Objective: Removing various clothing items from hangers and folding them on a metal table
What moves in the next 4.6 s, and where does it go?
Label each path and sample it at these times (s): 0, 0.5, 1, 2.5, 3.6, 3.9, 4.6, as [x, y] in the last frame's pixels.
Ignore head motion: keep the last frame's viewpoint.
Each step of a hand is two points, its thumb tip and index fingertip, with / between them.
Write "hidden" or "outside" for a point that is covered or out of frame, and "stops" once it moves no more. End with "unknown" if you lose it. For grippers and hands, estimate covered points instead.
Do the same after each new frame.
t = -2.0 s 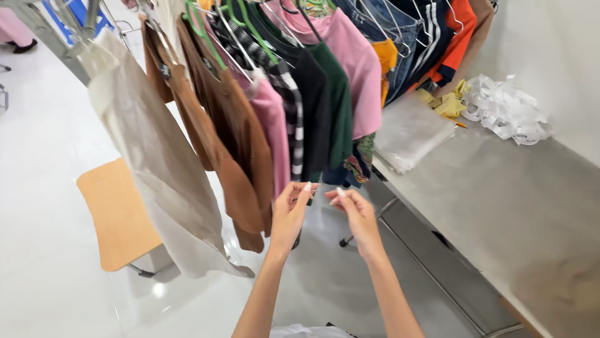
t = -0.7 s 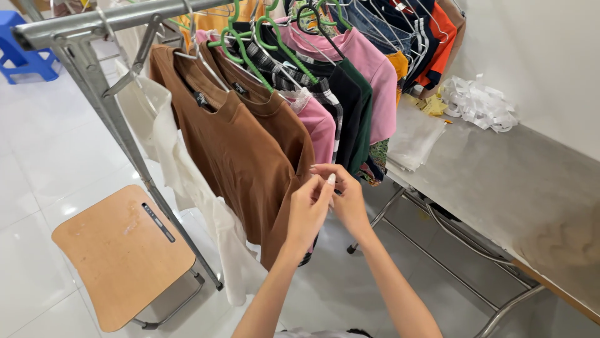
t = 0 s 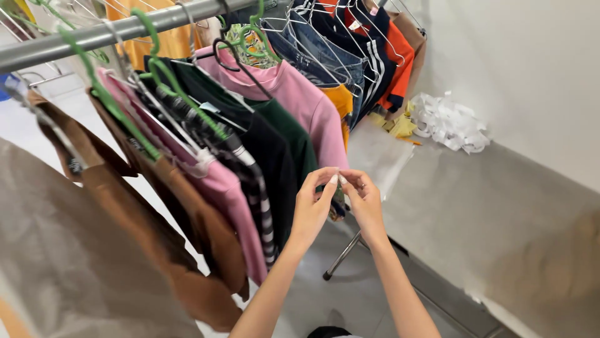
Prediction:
dark blue jeans: [298, 58] [298, 58] [298, 58] [308, 94] [325, 182] [334, 188] [448, 270]
left hand: [335, 181]/[337, 170] [359, 136]/[357, 130] [346, 122]/[346, 114] [324, 98]/[314, 105] [307, 130]/[311, 130] [337, 180]/[331, 156] [370, 232]/[369, 227]
right hand: [342, 179]/[341, 171] [361, 133]/[357, 129] [347, 126]/[328, 117] [325, 99]/[315, 106] [322, 146]/[331, 151] [347, 164]/[357, 165] [532, 267]/[554, 272]

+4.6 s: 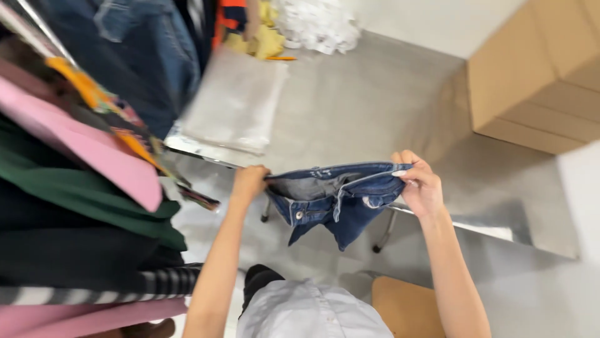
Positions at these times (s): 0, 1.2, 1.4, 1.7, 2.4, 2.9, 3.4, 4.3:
dark blue jeans: [337, 202] [398, 249] [392, 250] [405, 245] [434, 296] [451, 246] [410, 299] [447, 255]
left hand: [271, 181]/[269, 176] [337, 195]/[334, 192] [338, 204]/[322, 203] [372, 191]/[364, 190] [440, 231]/[434, 207] [408, 280]/[376, 245] [409, 209]/[388, 192] [339, 199]/[322, 176]
right hand: [398, 178]/[416, 174] [449, 229]/[470, 197] [442, 235]/[454, 239] [430, 213]/[427, 213] [415, 228]/[439, 218] [477, 177]/[466, 172] [456, 235]/[407, 239] [491, 198]/[495, 208]

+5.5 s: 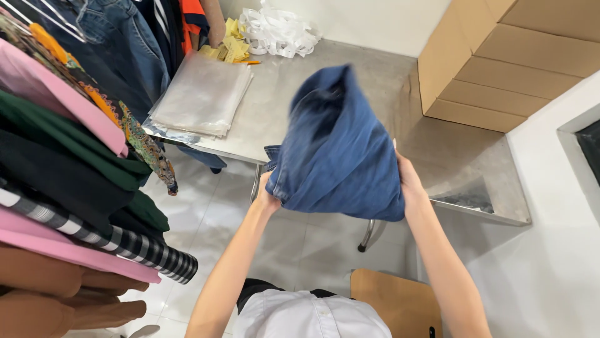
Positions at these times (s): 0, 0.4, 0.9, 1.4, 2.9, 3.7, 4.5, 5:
dark blue jeans: [337, 155] [327, 161] [314, 162] [326, 114] [328, 41] [307, 37] stops
left hand: [288, 180]/[300, 175] [275, 176]/[274, 177] [288, 175]/[288, 174] [283, 119]/[296, 117] [278, 63]/[285, 64] [269, 63]/[275, 63] [263, 41]/[270, 39] [227, 117]/[233, 113]
right hand: [388, 143]/[374, 152] [367, 149]/[382, 146] [312, 220]/[328, 153] [336, 158]/[342, 113] [336, 44]/[349, 43] [314, 41]/[325, 41] [352, 13]/[352, 12] [381, 97]/[380, 96]

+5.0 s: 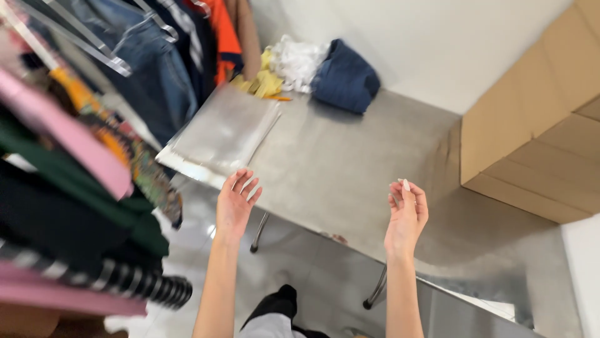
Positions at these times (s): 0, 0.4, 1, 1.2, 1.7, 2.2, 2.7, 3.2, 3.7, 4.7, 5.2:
pink printed T-shirt: [70, 131] [70, 131] [70, 131] [70, 131] [70, 131] [70, 131] [64, 111] [51, 125] [43, 125] [40, 130] [50, 150]
left hand: [235, 176]/[243, 172] [206, 192]/[212, 189] [135, 187]/[142, 184] [137, 181]/[144, 177] [59, 184]/[65, 169] outside [13, 198]/[23, 188] [47, 161]/[48, 147] [68, 134]/[69, 142] [9, 85]/[11, 75] [18, 86]/[41, 103]
right hand: [406, 186]/[405, 184] [325, 189]/[323, 188] [200, 194]/[200, 193] [162, 188]/[162, 187] [69, 166]/[73, 155] outside [116, 140]/[122, 146] [126, 174]/[126, 178] [34, 115]/[54, 108] [70, 113]/[63, 98] [92, 156]/[82, 152]

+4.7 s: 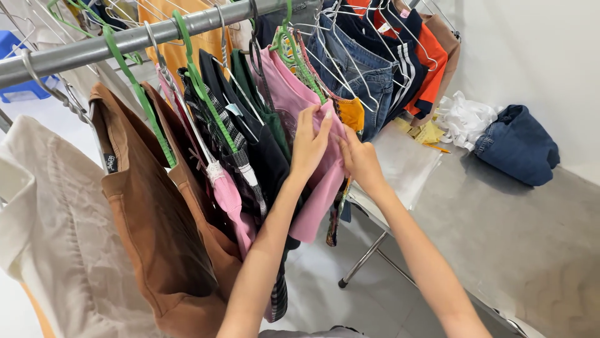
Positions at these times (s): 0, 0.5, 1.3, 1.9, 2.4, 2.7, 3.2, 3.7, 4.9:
pink printed T-shirt: [317, 150] [312, 167] [313, 188] [375, 266] [481, 287] [528, 335] outside outside outside
left hand: [330, 115]/[322, 106] [327, 116]/[321, 129] [301, 132]/[295, 126] [366, 235]/[369, 223] [509, 273]/[483, 262] [477, 316]/[469, 292] [493, 314]/[479, 303] [560, 300]/[554, 314] [578, 321]/[554, 290]
right hand: [338, 141]/[336, 128] [339, 180]/[328, 174] [316, 142]/[316, 139] [395, 207]/[398, 213] [512, 278]/[515, 283] [571, 312]/[571, 312] outside outside outside

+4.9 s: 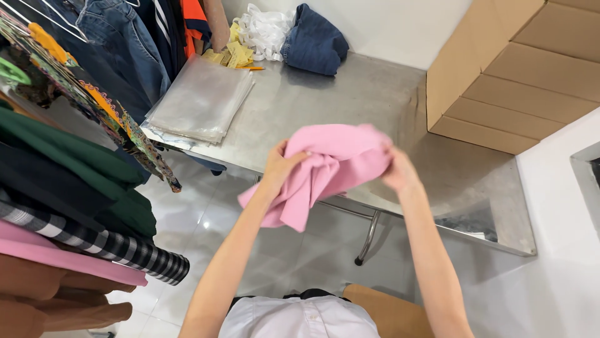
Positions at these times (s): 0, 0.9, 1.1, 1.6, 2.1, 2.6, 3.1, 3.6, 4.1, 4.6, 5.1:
pink printed T-shirt: [323, 169] [326, 165] [345, 144] [356, 84] [378, 45] [366, 62] stops
left hand: [310, 155]/[302, 141] [329, 130]/[329, 115] [329, 150]/[299, 128] [339, 81]/[334, 90] [313, 57]/[317, 61] [318, 73]/[324, 74] [319, 64]/[325, 67] [308, 57]/[315, 57] [236, 116]/[243, 112] [122, 167]/[131, 163] outside
right hand: [381, 138]/[374, 143] [340, 152]/[330, 157] [364, 145]/[356, 146] [358, 110]/[370, 85] [377, 61]/[371, 42] [363, 85]/[361, 63] [356, 91]/[364, 78] [367, 56]/[366, 54] [393, 92]/[391, 88] [214, 145]/[214, 140] [30, 191]/[34, 204]

